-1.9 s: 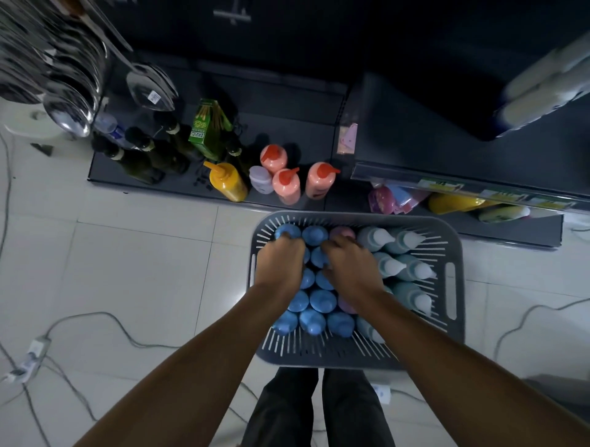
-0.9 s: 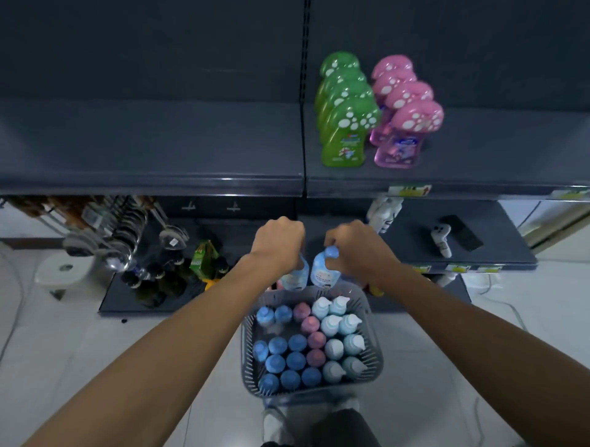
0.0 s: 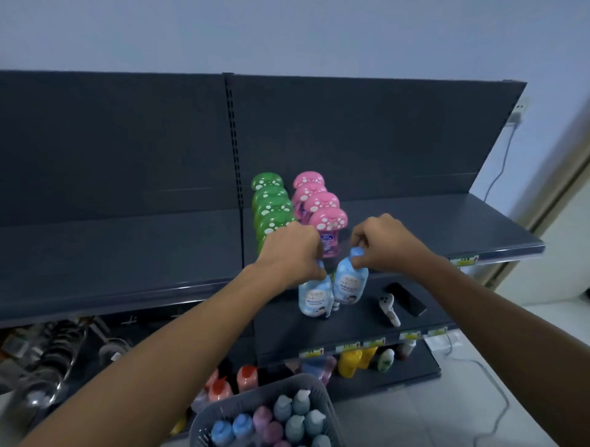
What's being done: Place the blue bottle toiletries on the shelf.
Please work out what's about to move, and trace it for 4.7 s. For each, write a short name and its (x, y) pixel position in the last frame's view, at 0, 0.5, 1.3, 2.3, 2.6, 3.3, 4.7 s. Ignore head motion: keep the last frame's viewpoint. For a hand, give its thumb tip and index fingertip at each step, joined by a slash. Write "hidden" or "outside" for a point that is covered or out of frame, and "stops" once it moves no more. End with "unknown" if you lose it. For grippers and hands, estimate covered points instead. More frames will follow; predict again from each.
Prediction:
light blue toiletry bottle: (315, 295) (375, 238) (358, 203) (348, 203) stops
light blue toiletry bottle: (349, 279) (385, 224) (358, 191) (347, 187) (346, 186) hidden hidden
left hand: (323, 270)/(317, 256) (381, 215)/(375, 205) (361, 184)/(356, 180) (352, 183)/(347, 179) (353, 183)/(345, 178) (310, 161)/(314, 160) (213, 419)/(217, 410)
right hand: (358, 260)/(356, 255) (386, 208)/(385, 204) (355, 179)/(357, 174) (345, 177)/(346, 172) (344, 177)/(345, 172) (335, 166)/(331, 163) (244, 415)/(243, 410)

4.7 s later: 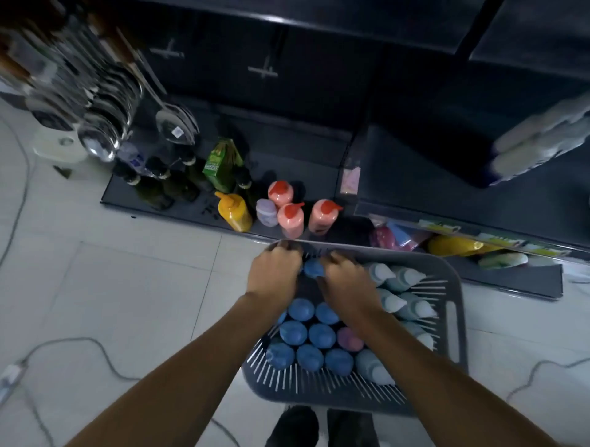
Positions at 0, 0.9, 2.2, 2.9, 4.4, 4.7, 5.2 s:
light blue toiletry bottle: (314, 268) (312, 269) outside outside outside outside outside

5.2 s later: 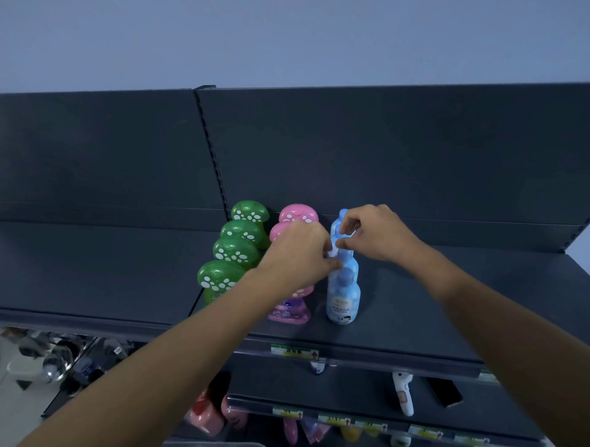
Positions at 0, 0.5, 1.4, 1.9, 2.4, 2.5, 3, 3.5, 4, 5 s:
light blue toiletry bottle: outside outside outside hidden hidden hidden hidden outside outside (343, 370)
light blue toiletry bottle: outside outside outside outside outside outside outside (167, 445) (197, 432) (383, 328)
left hand: (340, 261)/(322, 259) (206, 273)/(206, 268) outside outside outside outside outside/(138, 445) (124, 425)/(132, 406) (143, 408)/(157, 383) (351, 334)/(353, 308)
right hand: (337, 245)/(344, 238) (250, 274)/(255, 267) outside outside outside outside outside (159, 424)/(175, 414) (189, 406)/(206, 389) (384, 308)/(385, 294)

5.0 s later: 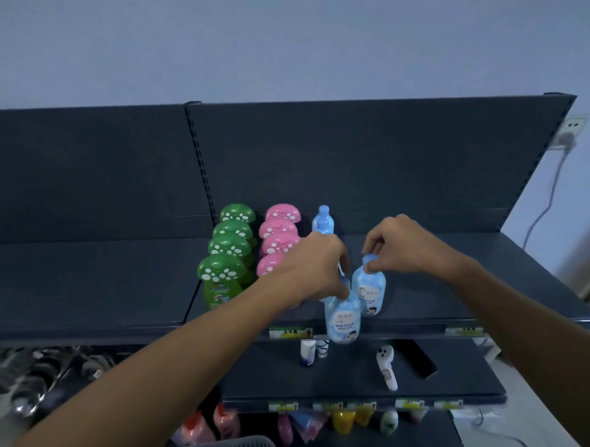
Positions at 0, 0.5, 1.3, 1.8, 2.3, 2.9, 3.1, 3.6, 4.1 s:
light blue toiletry bottle: (343, 316) (374, 260) (362, 239) stops
light blue toiletry bottle: (369, 288) (382, 237) (362, 220) (361, 220) (353, 220) stops
left hand: (345, 291)/(344, 272) (376, 243)/(374, 231) (364, 224)/(362, 215) (362, 223)/(361, 214) (363, 226)/(355, 215) (280, 210)/(275, 207) (233, 229)/(229, 225) (152, 372)/(150, 364) outside
right hand: (368, 271)/(368, 260) (377, 225)/(377, 216) (357, 211)/(358, 204) (357, 212)/(357, 205) (355, 207)/(355, 200) (306, 207)/(304, 201) (260, 225)/(260, 217) (177, 381)/(180, 366) outside

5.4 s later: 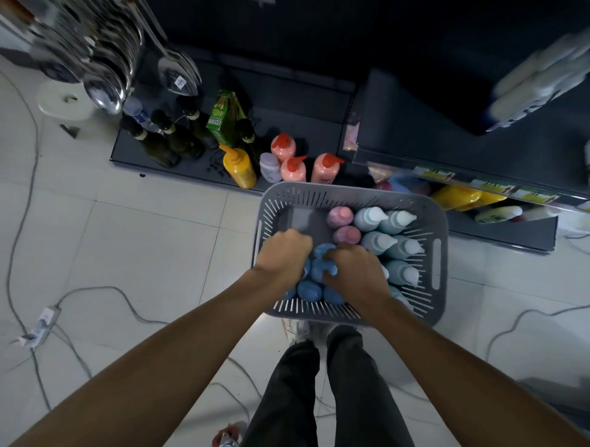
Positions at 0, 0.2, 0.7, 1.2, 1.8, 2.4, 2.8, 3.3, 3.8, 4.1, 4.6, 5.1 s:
light blue toiletry bottle: (303, 269) (306, 266) (354, 223) outside hidden hidden outside outside outside outside stops
light blue toiletry bottle: (322, 270) (332, 263) (421, 218) outside hidden hidden hidden outside outside outside stops
left hand: (295, 262)/(295, 253) (300, 252)/(301, 235) (369, 199)/(374, 165) unknown
right hand: (333, 283)/(334, 273) (343, 269)/(344, 256) (446, 203)/(437, 180) unknown

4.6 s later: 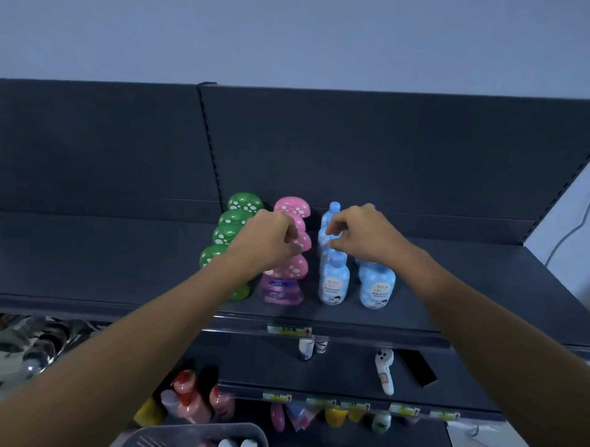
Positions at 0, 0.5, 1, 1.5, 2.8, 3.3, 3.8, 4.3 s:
light blue toiletry bottle: outside outside outside hidden outside (131, 446) (160, 389) (249, 353)
light blue toiletry bottle: outside outside outside outside outside (198, 426) (231, 376) (311, 342)
left hand: (298, 247)/(293, 241) (165, 313)/(163, 306) (126, 436)/(128, 431) outside outside outside/(120, 423) (146, 384)/(151, 362) (244, 338)/(248, 315)
right hand: (332, 243)/(329, 238) (205, 313)/(209, 303) (167, 428)/(167, 417) outside outside (169, 422)/(175, 405) (193, 373)/(202, 357) (298, 332)/(298, 318)

